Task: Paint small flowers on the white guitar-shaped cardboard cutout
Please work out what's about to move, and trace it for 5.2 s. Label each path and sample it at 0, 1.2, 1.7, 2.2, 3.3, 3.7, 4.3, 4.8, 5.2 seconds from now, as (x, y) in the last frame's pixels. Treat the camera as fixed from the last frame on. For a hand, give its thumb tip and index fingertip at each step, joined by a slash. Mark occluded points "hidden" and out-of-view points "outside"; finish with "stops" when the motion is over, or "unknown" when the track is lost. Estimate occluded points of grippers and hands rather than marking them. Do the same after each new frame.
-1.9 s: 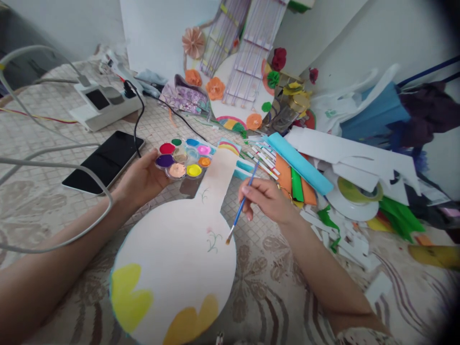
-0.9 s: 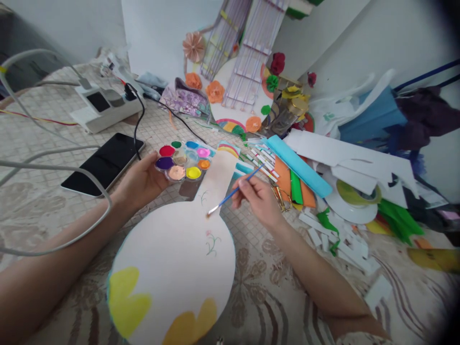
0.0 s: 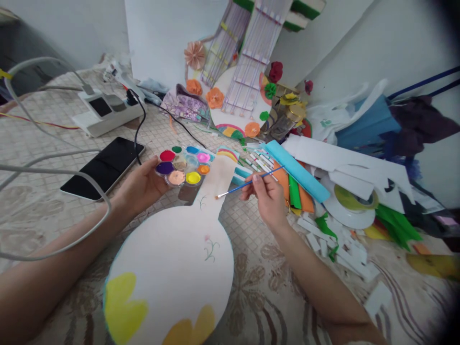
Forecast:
blue paintbrush: (247, 184) (233, 179) (236, 169) (248, 161) (231, 169) (229, 173) (237, 174) (241, 170) (228, 182)
left hand: (158, 159)/(172, 153) (154, 158)/(168, 151) (155, 158)/(166, 152) (154, 159)/(168, 153) (164, 163)/(178, 162) (166, 165)/(181, 163) (157, 159)/(170, 155) stops
right hand: (255, 175)/(247, 182) (238, 165)/(233, 176) (241, 161)/(235, 171) (255, 155)/(248, 162) (231, 167)/(226, 169) (226, 174)/(222, 176) (241, 162)/(237, 172) (244, 161)/(240, 170) (230, 172)/(228, 183)

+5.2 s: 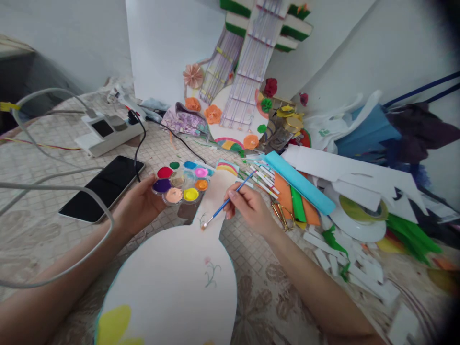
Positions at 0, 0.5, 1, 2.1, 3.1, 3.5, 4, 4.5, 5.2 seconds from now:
blue paintbrush: (228, 200) (230, 197) (228, 199) (243, 189) (237, 192) (237, 192) (225, 208) (233, 200) (231, 201)
right hand: (230, 191)/(228, 201) (229, 195)/(226, 203) (229, 192)/(227, 201) (245, 183)/(241, 190) (239, 187)/(234, 193) (238, 188)/(234, 193) (228, 198)/(226, 206) (235, 191)/(233, 200) (234, 192)/(229, 201)

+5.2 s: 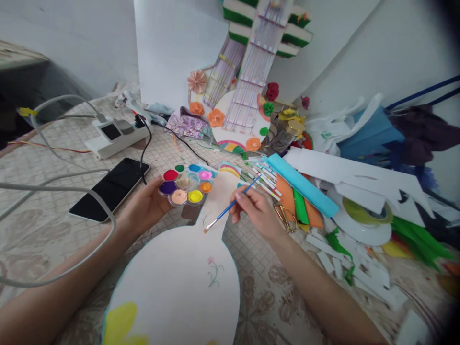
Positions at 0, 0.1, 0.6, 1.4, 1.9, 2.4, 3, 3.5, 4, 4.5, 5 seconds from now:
blue paintbrush: (234, 202) (229, 207) (236, 197) (233, 198) (241, 190) (240, 191) (246, 190) (247, 192) (235, 205) (236, 200) (250, 187)
right hand: (237, 193)/(232, 202) (232, 198)/(229, 206) (238, 190)/(235, 197) (237, 192)/(233, 198) (242, 185)/(239, 192) (245, 185)/(239, 190) (247, 183)/(244, 190) (249, 184)/(245, 190) (238, 195)/(235, 202) (241, 191)/(237, 198) (251, 181)/(248, 187)

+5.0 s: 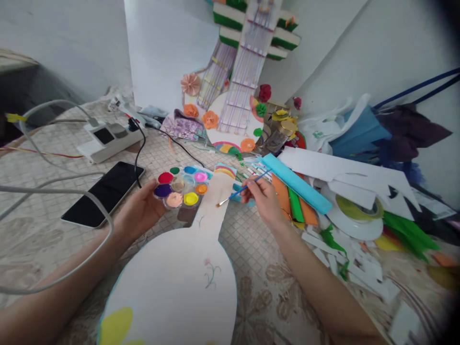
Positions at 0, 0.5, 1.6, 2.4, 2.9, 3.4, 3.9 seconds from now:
blue paintbrush: (244, 188) (242, 189) (248, 183) (233, 184) (212, 190) (228, 183) (237, 185)
right hand: (246, 182)/(242, 188) (246, 181)/(241, 187) (253, 176)/(248, 182) (237, 179)/(231, 183) (209, 191)/(203, 193) (229, 179)/(223, 183) (242, 174)/(238, 183)

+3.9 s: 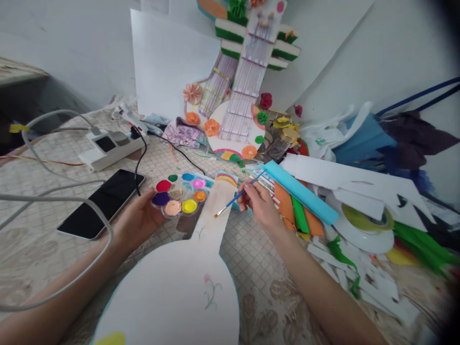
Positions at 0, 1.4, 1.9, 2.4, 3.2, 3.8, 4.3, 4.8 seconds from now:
blue paintbrush: (239, 195) (237, 199) (252, 185) (244, 186) (237, 194) (248, 186) (240, 192) (236, 196)
right hand: (244, 183)/(240, 192) (243, 185)/(239, 194) (253, 178)/(249, 186) (248, 177)/(246, 185) (244, 182)/(240, 190) (247, 181)/(244, 188) (243, 184)/(239, 192) (241, 187)/(237, 194)

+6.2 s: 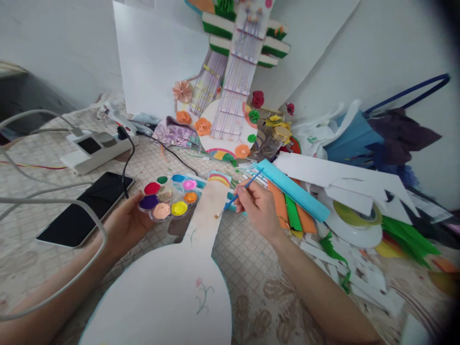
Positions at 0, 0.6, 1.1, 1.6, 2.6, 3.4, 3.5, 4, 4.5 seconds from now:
blue paintbrush: (239, 195) (239, 193) (234, 194) (235, 193) (231, 200) (229, 202) (227, 203) (228, 200) (234, 198)
right hand: (237, 187)/(235, 196) (238, 188)/(234, 195) (235, 190)/(232, 197) (236, 190)/(232, 195) (230, 198)/(228, 206) (228, 200)/(225, 207) stops

